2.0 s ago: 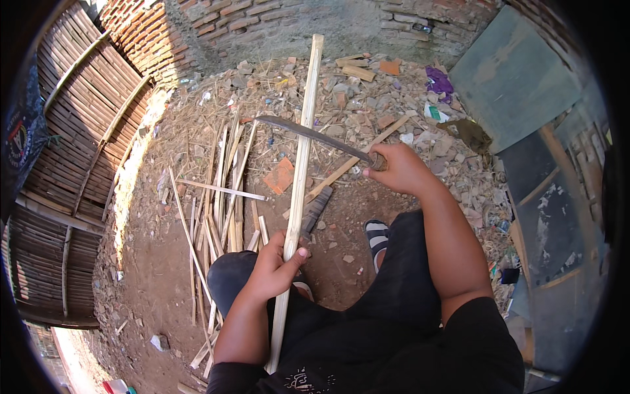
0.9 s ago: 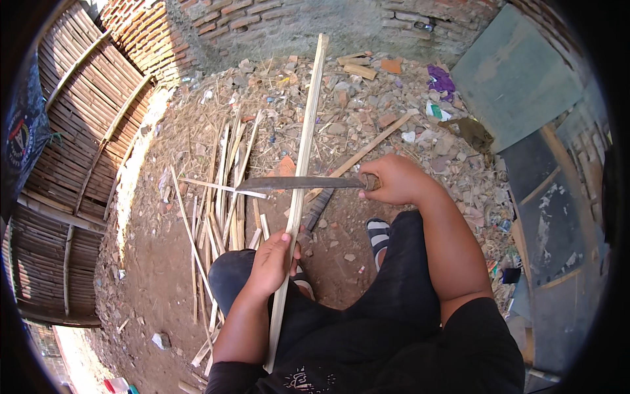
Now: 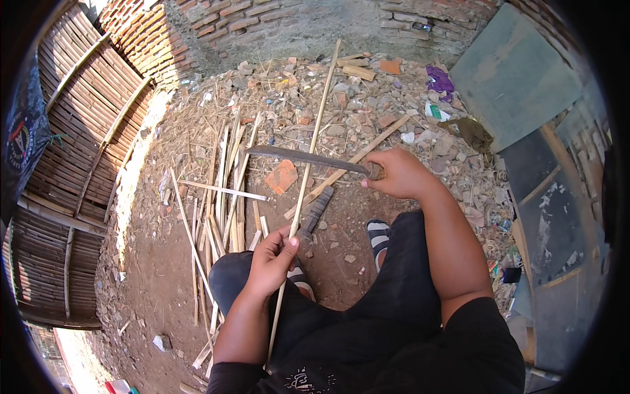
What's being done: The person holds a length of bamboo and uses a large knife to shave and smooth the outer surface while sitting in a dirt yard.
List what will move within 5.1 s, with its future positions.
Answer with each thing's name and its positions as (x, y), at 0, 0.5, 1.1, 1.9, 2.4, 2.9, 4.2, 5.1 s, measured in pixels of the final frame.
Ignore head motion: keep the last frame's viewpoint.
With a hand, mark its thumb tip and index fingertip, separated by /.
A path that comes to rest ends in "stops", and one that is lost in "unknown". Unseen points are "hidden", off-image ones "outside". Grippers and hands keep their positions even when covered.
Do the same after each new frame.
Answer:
large machete knife: (315, 160) (306, 185) (297, 212) (305, 158) (306, 157) (295, 168) (379, 100) (376, 95)
flat bamboo strip: (298, 205) (297, 209) (305, 209) (310, 209) (311, 208) (313, 208) (241, 201) outside
left hand: (295, 237)/(300, 231) (300, 245)/(299, 250) (311, 255)/(304, 253) (311, 261)/(306, 255) (310, 265)/(307, 257) (311, 262)/(308, 255) (254, 270)/(250, 269) outside
right hand: (365, 186)/(367, 166) (361, 200)/(358, 179) (355, 212)/(353, 191) (353, 191)/(358, 175) (353, 191)/(357, 174) (345, 199)/(348, 181) (372, 137)/(384, 134) (368, 138)/(377, 136)

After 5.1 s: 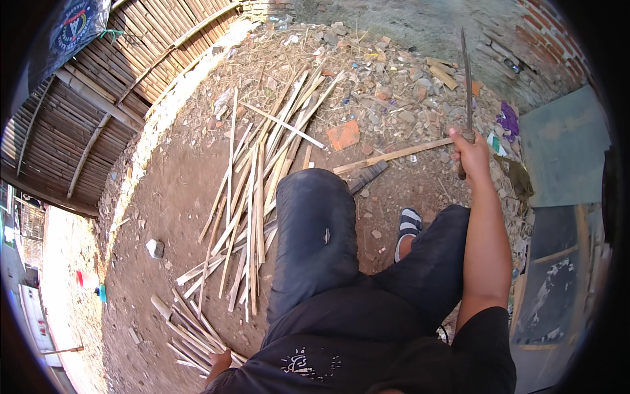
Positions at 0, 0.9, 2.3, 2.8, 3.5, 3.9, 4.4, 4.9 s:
large machete knife: (469, 100) (477, 106) (394, 114) (406, 100) (377, 138) (390, 119) (413, 103) (432, 93)
pale bamboo strip with notched tip: (259, 202) (260, 179) (425, 104) (435, 95) (441, 106) (439, 100) (435, 95) (436, 95)
left hand: (227, 350)/(206, 353) (267, 250)/(254, 246) (367, 152)/(346, 151) (367, 143)/(349, 145) (364, 149)/(349, 148) (358, 148)/(344, 147) stops
right hand: (450, 131)/(455, 134) (458, 137)/(465, 146) (425, 159)/(433, 151) (428, 151)/(437, 142) (422, 165)/(429, 151) (427, 155)/(435, 146) (436, 150)/(445, 143) (443, 145)/(451, 140)

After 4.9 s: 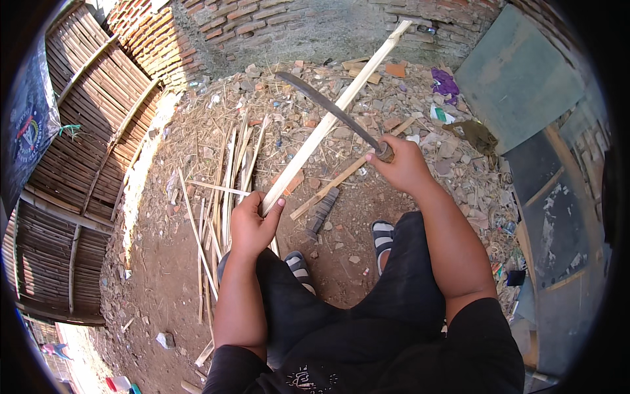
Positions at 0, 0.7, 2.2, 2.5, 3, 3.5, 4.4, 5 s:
large machete knife: (337, 111) (307, 163) (321, 131) (312, 144) (296, 182) (297, 189) (303, 173) (302, 182)
pale bamboo strip with notched tip: (329, 121) (325, 117) (325, 114) (320, 116) (320, 110) (325, 115) (325, 116) (330, 117)
left hand: (281, 202)/(268, 209) (279, 201)/(267, 208) (279, 201)/(264, 203) (278, 202)/(263, 203) (289, 206)/(276, 198) (294, 205)/(283, 196) (294, 209)/(280, 204) (290, 208)/(276, 206)
right hand: (368, 159)/(377, 148) (357, 178)/(365, 161) (364, 167)/(373, 155) (361, 167)/(368, 153) (353, 188)/(357, 174) (348, 193)/(359, 179) (353, 190)/(360, 176) (353, 188)/(361, 172)

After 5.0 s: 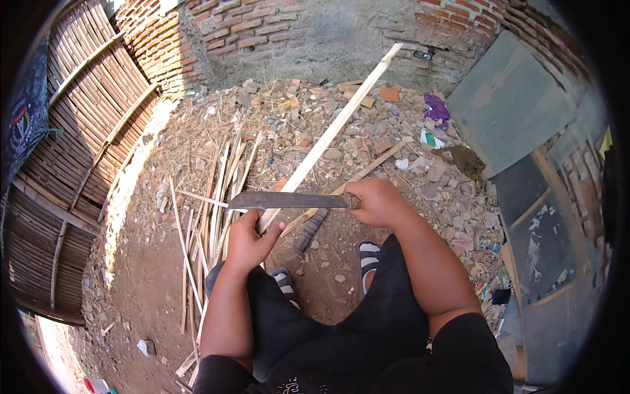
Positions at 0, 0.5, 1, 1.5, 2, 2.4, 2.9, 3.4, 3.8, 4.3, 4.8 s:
large machete knife: (294, 200) (305, 171) (324, 148) (350, 123) (355, 120) (309, 174) (297, 191) (306, 174) (356, 123) (346, 127) (311, 168)
left hand: (282, 225)/(268, 222) (280, 222)/(265, 222) (279, 222)/(263, 224) (279, 224)/(266, 222) (278, 222)/(260, 223) stops
right hand: (344, 209)/(352, 193) (348, 196)/(357, 182) (356, 185)/(365, 174) (367, 170)/(377, 161) (370, 170)/(380, 160) (355, 194)/(362, 178) (351, 198)/(357, 185) (354, 195)/(362, 183) (369, 169)/(380, 160) (366, 172)/(377, 162) (355, 192)/(364, 180)

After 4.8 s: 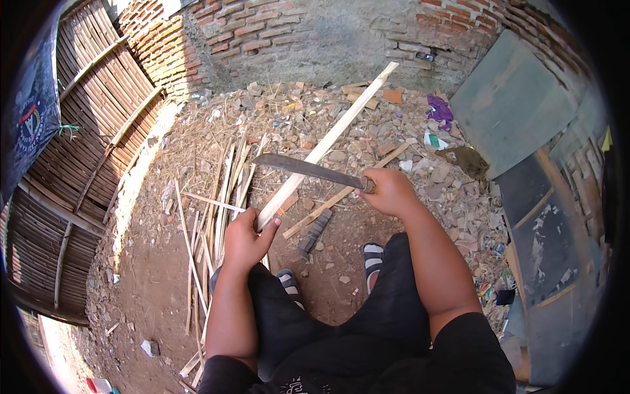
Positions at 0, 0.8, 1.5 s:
large machete knife: (315, 170) (361, 125) (323, 159)
right hand: (359, 193)/(367, 182) (374, 173)/(385, 161) (360, 194)/(367, 179)

